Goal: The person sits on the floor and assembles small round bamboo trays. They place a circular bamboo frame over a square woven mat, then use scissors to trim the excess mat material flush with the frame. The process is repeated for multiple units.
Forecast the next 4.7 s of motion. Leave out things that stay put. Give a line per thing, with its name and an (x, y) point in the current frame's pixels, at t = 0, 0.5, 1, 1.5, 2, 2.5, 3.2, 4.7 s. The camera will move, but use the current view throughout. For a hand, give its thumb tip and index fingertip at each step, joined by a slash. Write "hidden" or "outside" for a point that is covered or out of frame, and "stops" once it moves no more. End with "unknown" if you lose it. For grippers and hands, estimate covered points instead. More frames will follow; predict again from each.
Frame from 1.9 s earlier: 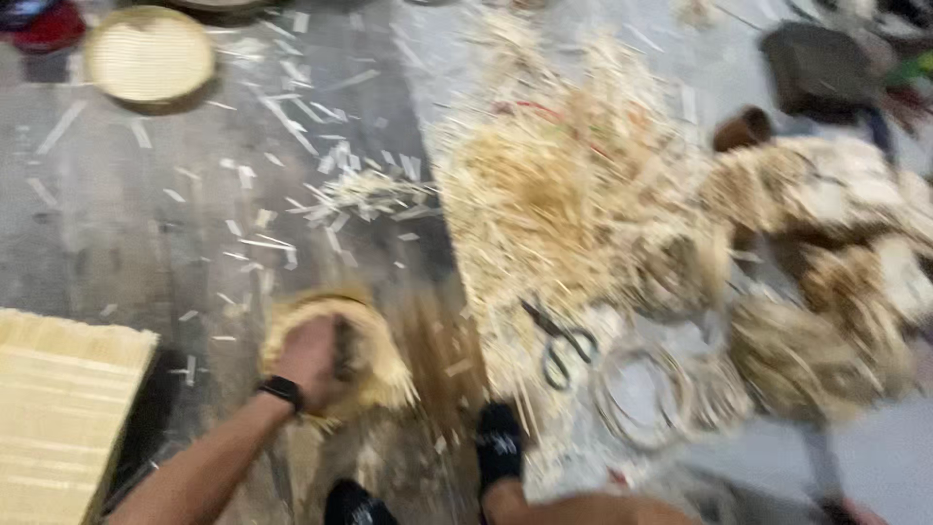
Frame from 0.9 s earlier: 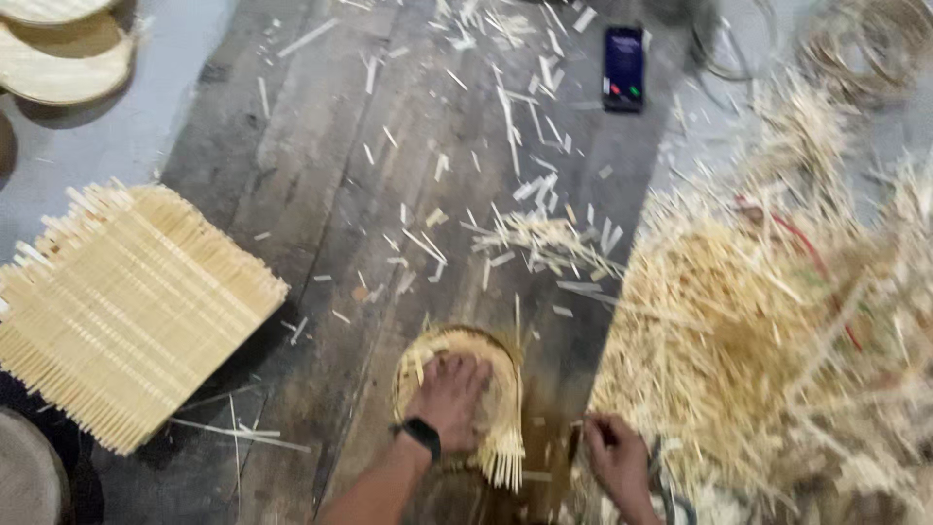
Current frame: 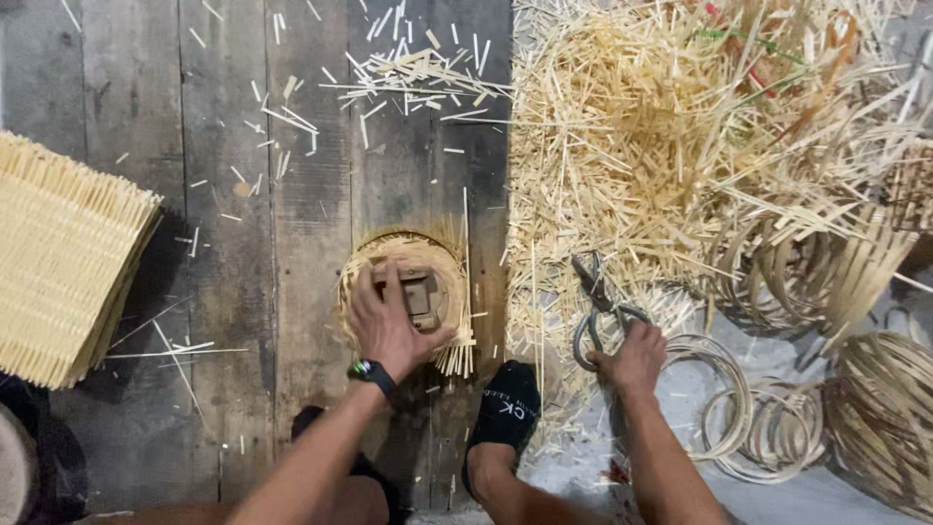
large metal scissors: (604, 306) (592, 350) (531, 305) (522, 291) (511, 277) (496, 275) (511, 284) (489, 277)
round wooden mold with handle: (410, 296) (451, 298) (442, 303) (442, 305) (439, 296) (432, 302) stops
round woven bamboo tray: (407, 295) (448, 296) (441, 301) (439, 305) (437, 296) (431, 302) stops
left hand: (452, 325)/(405, 245) (492, 316)/(446, 243) (484, 334)/(443, 252) (461, 352)/(461, 268) (434, 337)/(476, 275) (474, 318)/(448, 259) (448, 352)/(467, 296) (438, 354)/(467, 279)
right hand: (583, 347)/(624, 314) (561, 363)/(593, 362) (537, 319)/(562, 324) (526, 304)/(563, 296) (530, 292)/(557, 283) (518, 289)/(540, 289) (531, 287)/(555, 275) (520, 290)/(544, 280)

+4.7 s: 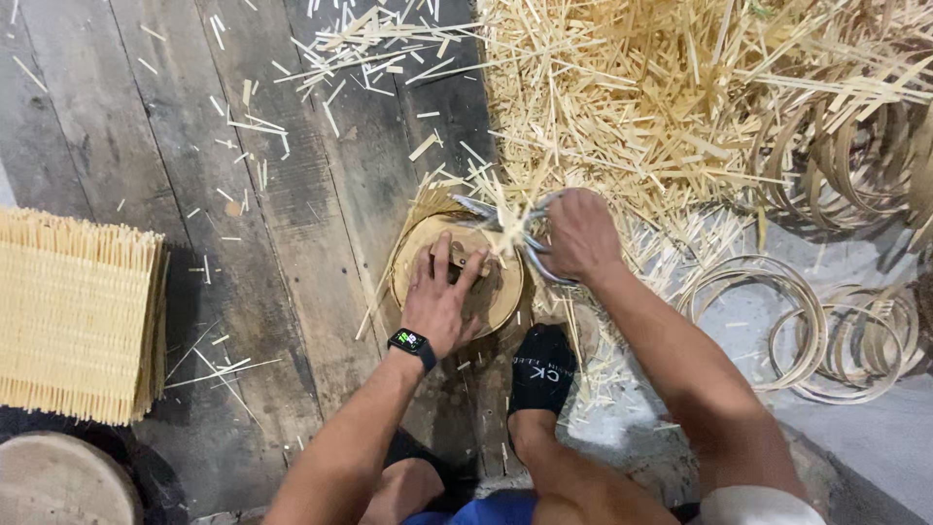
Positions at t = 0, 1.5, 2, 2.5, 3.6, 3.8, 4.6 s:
large metal scissors: (518, 229) (510, 230) (512, 231) (520, 239) (700, 31) outside (629, 147)
round wooden mold with handle: (458, 274) (450, 279) (448, 280) (452, 286) (457, 252) (464, 246) (478, 272)
round woven bamboo tray: (458, 274) (450, 279) (448, 280) (452, 286) (457, 252) (464, 246) (478, 269)
heap of bamboo scraps: (641, 73) (641, 73) (641, 73) (641, 73) outside outside outside
left hand: (473, 320)/(483, 243) (481, 328)/(475, 257) (485, 314)/(493, 280) (479, 333)/(490, 318) (485, 304)/(485, 291) (495, 288)/(496, 282) (501, 190)/(485, 188)
right hand: (544, 240)/(567, 224) (546, 231)/(564, 220) (553, 237)/(564, 237) (556, 239)/(570, 236) (680, 48)/(704, 49) (644, 22)/(683, 34) (516, 233)/(523, 235)

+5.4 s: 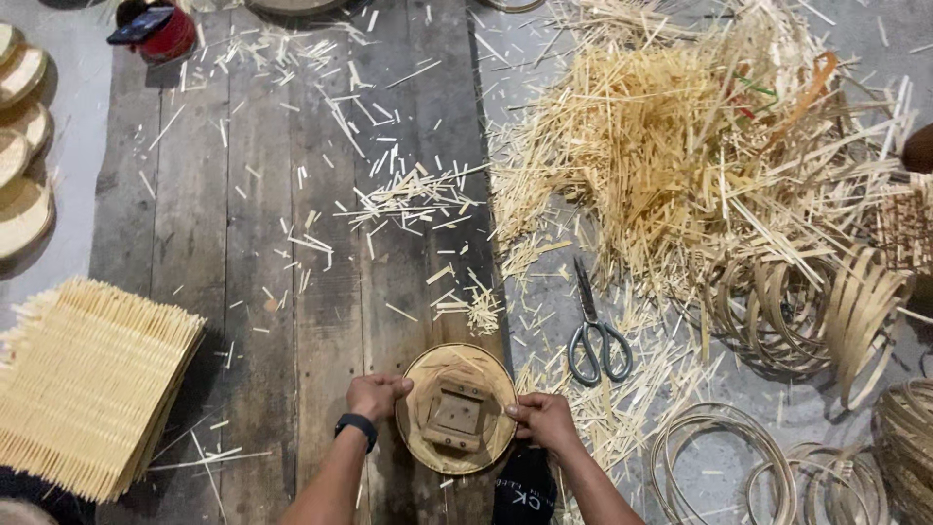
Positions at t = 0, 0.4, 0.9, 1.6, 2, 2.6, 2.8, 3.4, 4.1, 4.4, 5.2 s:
round wooden mold with handle: (458, 411) (458, 379) (455, 386) (472, 404) (473, 383) (524, 403) (548, 389) (468, 384) (430, 378) (431, 380) (434, 426)
round woven bamboo tray: (458, 408) (462, 384) (459, 384) (469, 383) (474, 359) (413, 344) (428, 381) (231, 62) stops
square woven bamboo mat: hidden hidden hidden hidden hidden hidden hidden hidden (56, 373) (123, 345) (325, 363)
square woven bamboo mat: hidden hidden hidden hidden hidden hidden hidden hidden hidden (136, 341) (204, 373)
left hand: (416, 375)/(408, 377) (416, 396)/(433, 395) (442, 421)/(448, 410) (461, 432)/(444, 388) (449, 382)/(450, 358) (355, 354)/(364, 349) (380, 403)/(389, 401) (454, 355)/(466, 356) (151, 384)/(113, 365) (210, 378)/(204, 372) (346, 428)/(358, 408)
right hand: (500, 400)/(503, 399) (497, 400)/(494, 410) (489, 409)/(481, 410) (478, 402)/(499, 372) (472, 387)/(486, 363) (556, 394)/(540, 382) (579, 389)/(571, 360) (520, 389)/(497, 353) (491, 389)/(485, 404) (493, 397)/(489, 406) (534, 387)/(508, 393)

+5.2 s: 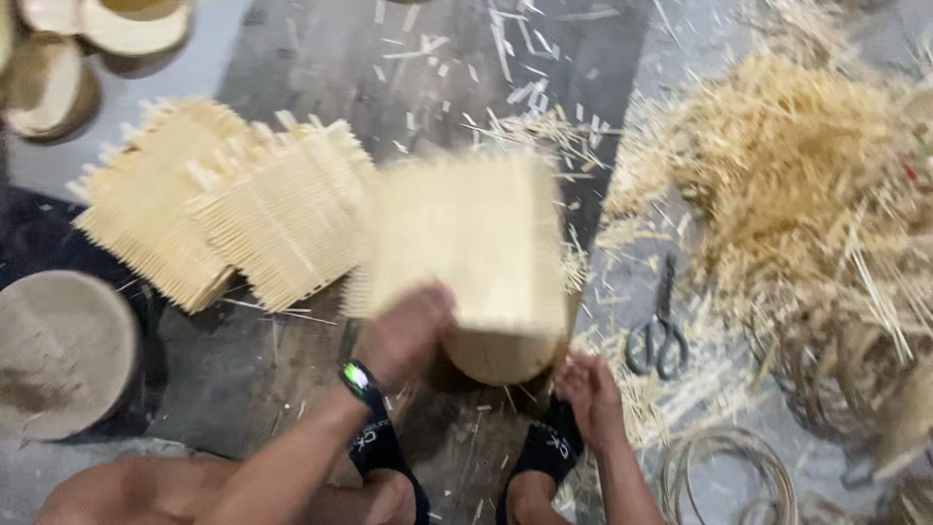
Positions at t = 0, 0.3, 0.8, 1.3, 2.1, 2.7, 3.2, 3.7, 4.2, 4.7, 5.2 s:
square woven bamboo mat: (464, 245) (505, 327) (494, 336) (504, 356) stops
thin bamboo hoop: hidden hidden hidden outside (560, 400) (529, 408) (526, 344) (509, 345) (517, 338) (471, 348) (502, 448)
left hand: (424, 317)/(441, 304) (465, 382)/(459, 356) (429, 324)/(422, 313) (364, 289)/(326, 259) (485, 304)/(484, 334) (496, 318)/(472, 349) (513, 309)/(527, 295) (422, 285)/(422, 319) (426, 284)/(437, 315) (446, 288)/(476, 305) (500, 382)/(522, 374)
right hand: (595, 347)/(565, 345) (552, 350)/(554, 338) (542, 360)/(549, 345) outside/(689, 524) (690, 363)/(661, 394) (618, 352)/(641, 394) (558, 359)/(542, 342) (628, 342)/(595, 362) (630, 346)/(606, 344) (490, 414)/(492, 404) (520, 421)/(543, 402)

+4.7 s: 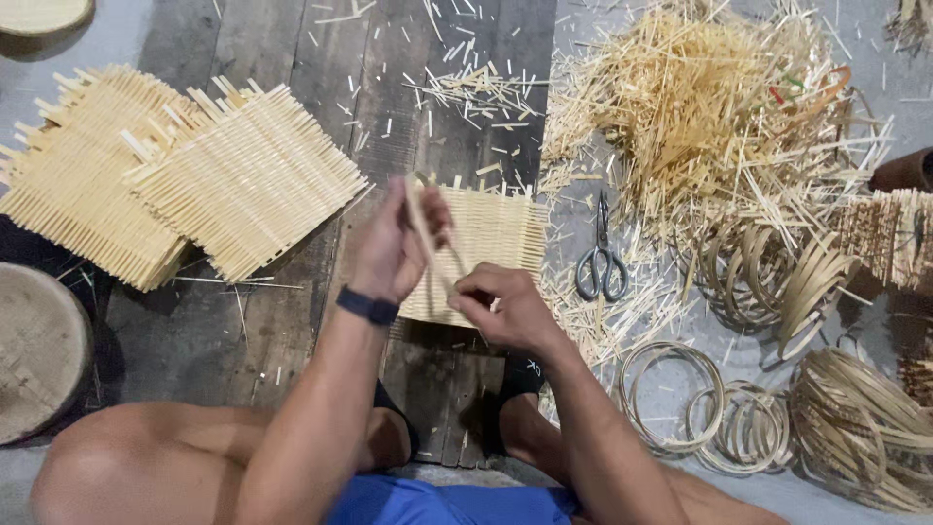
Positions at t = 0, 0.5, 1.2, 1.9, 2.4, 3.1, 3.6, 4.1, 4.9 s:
thin bamboo hoop: (433, 245) (471, 304) (527, 374) (486, 257) (471, 229) (461, 263) (457, 268) (457, 255) (460, 257)
left hand: (404, 195)/(432, 207) (462, 256)/(480, 254) (467, 208)/(474, 279) (409, 184)/(404, 214) (372, 191)/(383, 217) (412, 245)/(406, 237) (407, 248)/(399, 247) (409, 234)/(401, 229) (422, 233)/(416, 223)
right hand: (457, 299)/(458, 293) (483, 266)/(500, 240) (481, 278)/(488, 264) (592, 223)/(564, 238) (572, 236)/(550, 244) (517, 270)/(523, 263) (513, 272)/(520, 267) (507, 253)/(514, 248) (497, 256)/(516, 229)

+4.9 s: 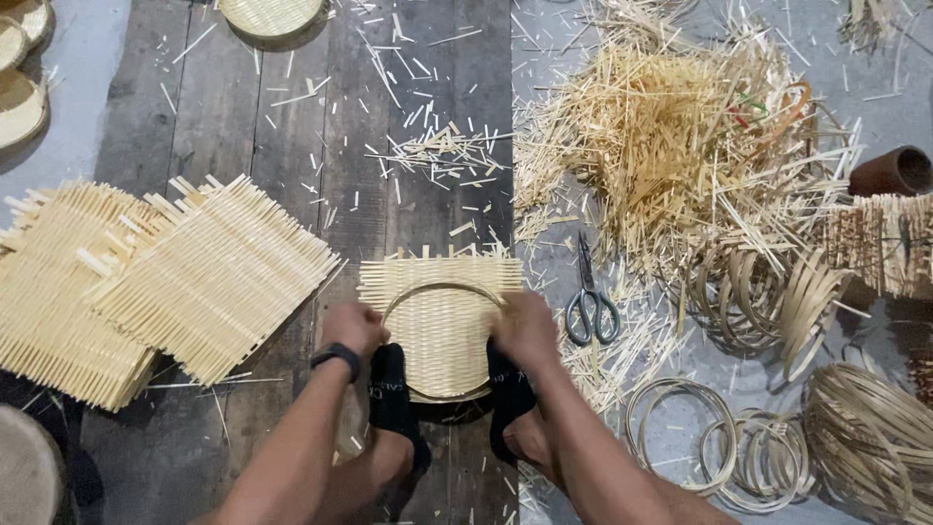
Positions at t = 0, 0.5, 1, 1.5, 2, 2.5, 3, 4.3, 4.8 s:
square woven bamboo mat: (442, 327) (449, 310) (442, 320) (446, 323) (446, 329) (449, 329) (437, 328) (471, 346) (471, 325)
thin bamboo hoop: (443, 340) (449, 319) (447, 326) (446, 325) (446, 329) (449, 329) (437, 329) hidden hidden
left hand: (400, 321)/(393, 309) (447, 254)/(446, 252) (444, 253)/(442, 254) (449, 249)/(437, 267) (455, 253)/(441, 273) (452, 253)/(442, 269) (383, 262)/(378, 255) (453, 380)/(464, 350) (499, 351)/(470, 281)
right hand: (481, 334)/(498, 301) (411, 388)/(415, 339) (432, 321)/(428, 302) (454, 261)/(451, 262) (467, 254)/(463, 277) (470, 257)/(464, 281) (385, 272)/(400, 275) (589, 346)/(594, 340) (589, 333)/(604, 317)

